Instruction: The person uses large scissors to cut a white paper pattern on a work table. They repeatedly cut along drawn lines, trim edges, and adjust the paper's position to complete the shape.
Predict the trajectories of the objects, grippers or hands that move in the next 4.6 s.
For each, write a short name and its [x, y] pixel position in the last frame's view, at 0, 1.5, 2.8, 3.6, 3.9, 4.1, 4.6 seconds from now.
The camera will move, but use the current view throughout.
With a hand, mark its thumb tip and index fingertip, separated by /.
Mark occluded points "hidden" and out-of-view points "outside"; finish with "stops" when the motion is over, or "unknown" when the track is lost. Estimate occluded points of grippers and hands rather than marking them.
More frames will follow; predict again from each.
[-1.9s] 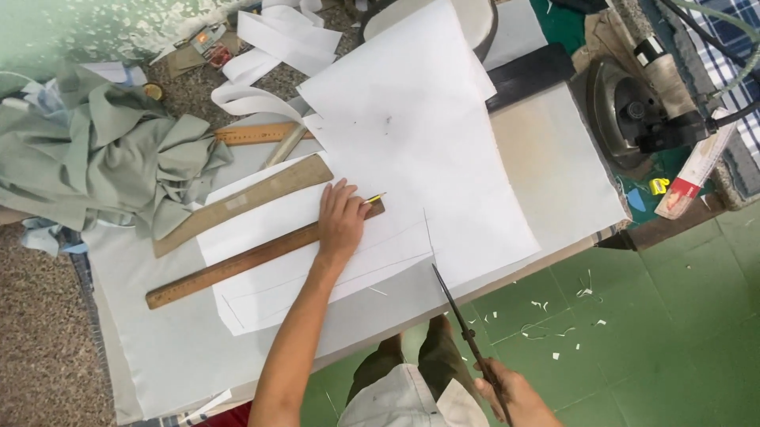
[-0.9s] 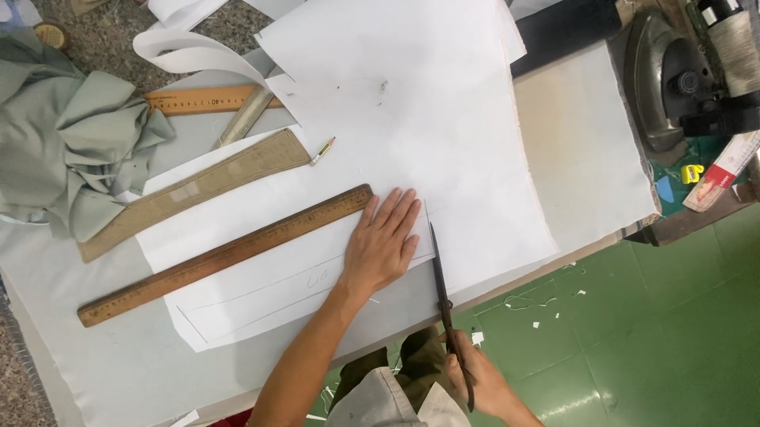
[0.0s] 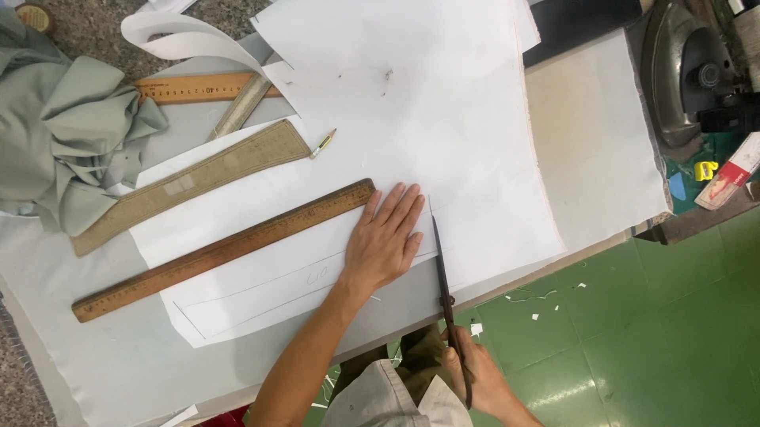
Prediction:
large black scissors: [448, 302] [466, 307] [247, 412] [235, 382] stops
left hand: [421, 231]/[423, 195] [423, 239]/[418, 201] [182, 355]/[195, 353] [191, 336]/[199, 341] stops
right hand: [447, 348]/[442, 347] [459, 362]/[450, 346] outside outside/[248, 415] outside/[246, 416] stops

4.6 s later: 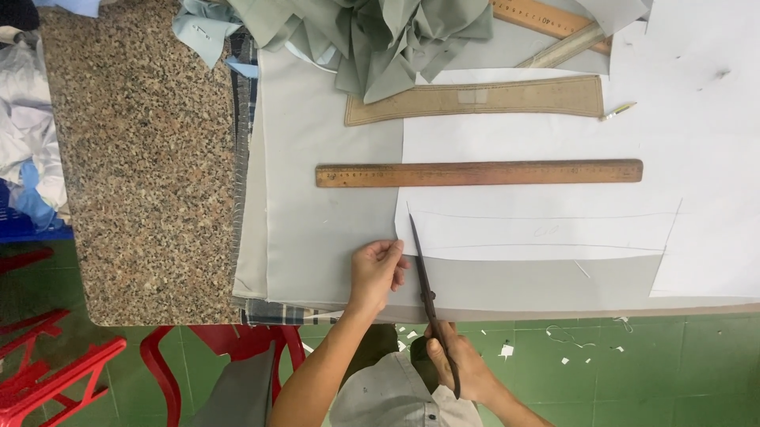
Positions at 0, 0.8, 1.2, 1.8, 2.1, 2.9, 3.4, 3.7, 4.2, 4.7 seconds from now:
large black scissors: [429, 299] [435, 298] [605, 298] [692, 241] [749, 262] outside [757, 264] outside [736, 253] [729, 254]
white paper collar pattern piece: [537, 234] [535, 234] [515, 242] stops
left hand: [402, 242]/[404, 250] [399, 243]/[400, 249] [464, 265]/[456, 245] [505, 243]/[466, 218] [590, 255]/[555, 240] [672, 264]/[620, 258] [674, 265]/[621, 258] [633, 258]/[593, 252] [623, 261]/[586, 250] [625, 262]/[588, 251]
right hand: [431, 340]/[423, 341] [440, 346]/[438, 347] [596, 332]/[610, 321] [718, 276]/[715, 236] outside outside outside outside outside outside

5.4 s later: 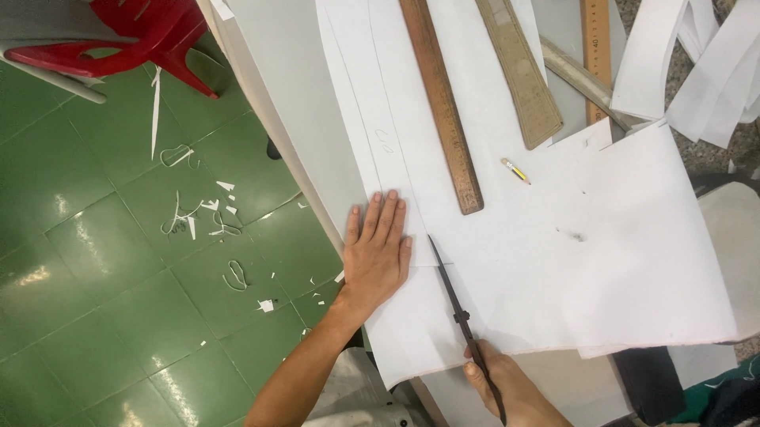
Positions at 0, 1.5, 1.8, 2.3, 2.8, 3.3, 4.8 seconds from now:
large black scissors: [461, 319] [448, 292] [447, 283] [440, 267] [439, 262] [437, 250] [418, 198]
left hand: [410, 238]/[402, 199] [410, 238]/[402, 200] [409, 237]/[400, 199] [386, 162]/[377, 122] [385, 161]/[377, 120] [384, 160]/[376, 120] [372, 107]/[365, 68]
right hand: [466, 363]/[464, 369] [449, 330]/[450, 341] [452, 324]/[447, 327] [437, 306]/[433, 310] [435, 297]/[434, 298] [431, 286]/[429, 296] [415, 226]/[414, 242]

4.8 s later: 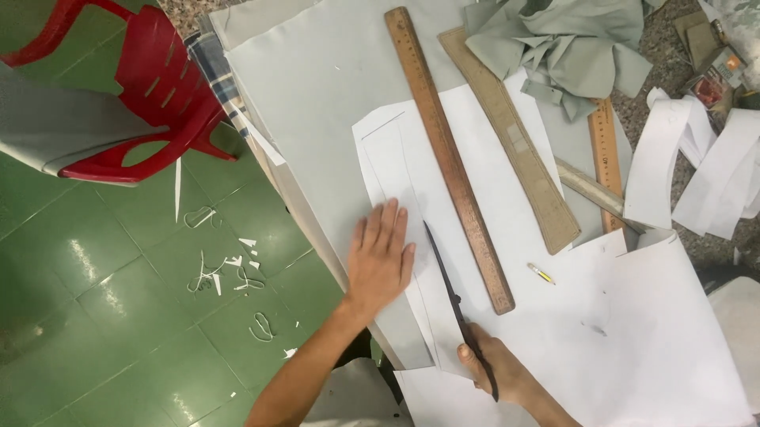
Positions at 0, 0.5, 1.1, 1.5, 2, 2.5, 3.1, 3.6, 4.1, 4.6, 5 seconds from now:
large black scissors: [456, 305] [454, 304] [451, 288] [452, 292] [445, 271] [443, 263] [441, 259] [430, 238] [426, 229] stops
white paper collar pattern piece: [411, 246] [411, 246] [411, 246] [411, 246] [411, 246] [411, 246] [411, 246] [401, 234] stops
left hand: [414, 241]/[406, 208] [408, 203]/[402, 168] [405, 201]/[402, 166] [406, 200]/[402, 165] [404, 201]/[396, 163] [403, 201]/[395, 164] [402, 189]/[392, 151] [393, 163]/[390, 126] stops
right hand: [459, 343]/[454, 340] [457, 344]/[453, 336] [449, 327]/[447, 310] [448, 328]/[455, 334] [443, 309]/[446, 312] [438, 298]/[442, 299] [436, 291]/[445, 290] [424, 270]/[428, 269] [420, 258]/[420, 262] [416, 262]/[422, 276] [416, 260]/[422, 276]

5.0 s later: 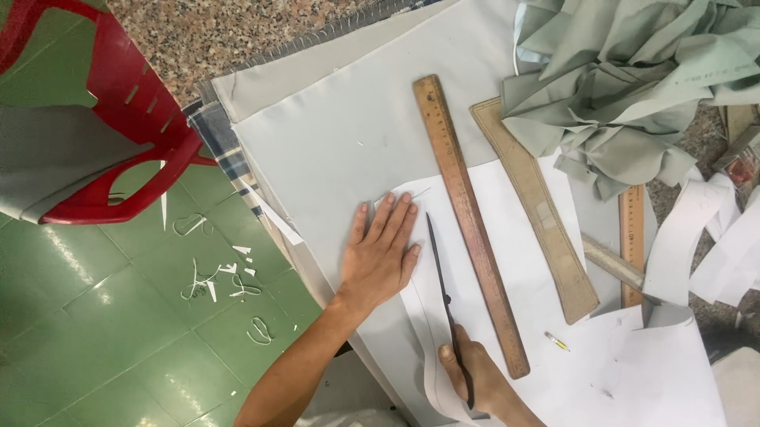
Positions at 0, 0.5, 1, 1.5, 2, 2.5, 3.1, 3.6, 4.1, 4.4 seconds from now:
large black scissors: [446, 304] [441, 282] [458, 320] [555, 366] outside outside outside outside [446, 421] [442, 413]
white paper collar pattern piece: [419, 302] [418, 301] [422, 299] [430, 308] [430, 369] [404, 297] [401, 289] stops
left hand: [419, 247]/[415, 205] [419, 247]/[415, 205] [421, 242]/[414, 200] [431, 339]/[459, 315] [422, 323]/[421, 325] [428, 374]/[425, 332] [415, 380]/[413, 342] stops
right hand: [441, 345]/[443, 347] [437, 325]/[434, 321] [456, 367]/[474, 357] [535, 398]/[573, 387] outside outside outside outside outside outside

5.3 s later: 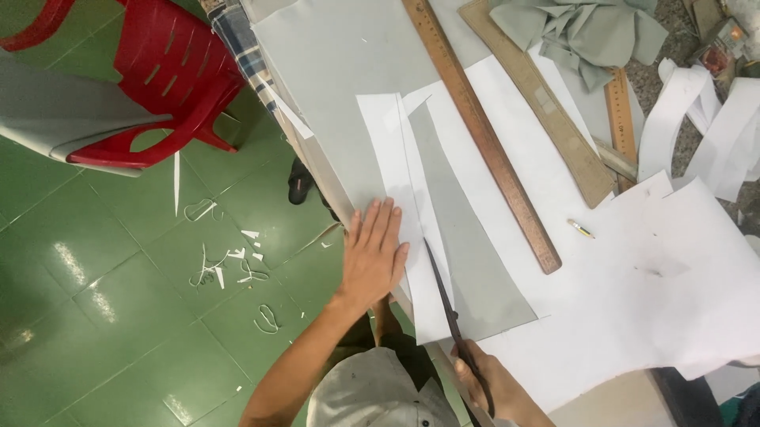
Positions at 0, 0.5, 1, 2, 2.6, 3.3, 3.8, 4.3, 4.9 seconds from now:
large black scissors: [454, 320] [449, 311] [446, 307] [439, 276] [431, 259] [424, 241] [420, 216] [417, 198] [445, 168]
white paper collar pattern piece: [405, 218] [407, 223] [407, 222] [404, 219] [403, 211] [399, 208] [398, 205] [396, 204] [408, 189]
left hand: [408, 243]/[400, 208] [406, 226]/[395, 186] [405, 224]/[394, 185] [404, 222]/[394, 184] [394, 165]/[392, 127] [394, 165]/[392, 128] [393, 165]/[390, 128] [392, 163]/[390, 127] [402, 150]/[384, 97]
right hand: [451, 355]/[447, 367] [447, 354]/[444, 343] [439, 342]/[443, 356] [435, 312]/[437, 320] [428, 291]/[425, 300] [416, 273]/[417, 288] [406, 247]/[421, 269] [405, 230]/[413, 249] [448, 196]/[439, 223]

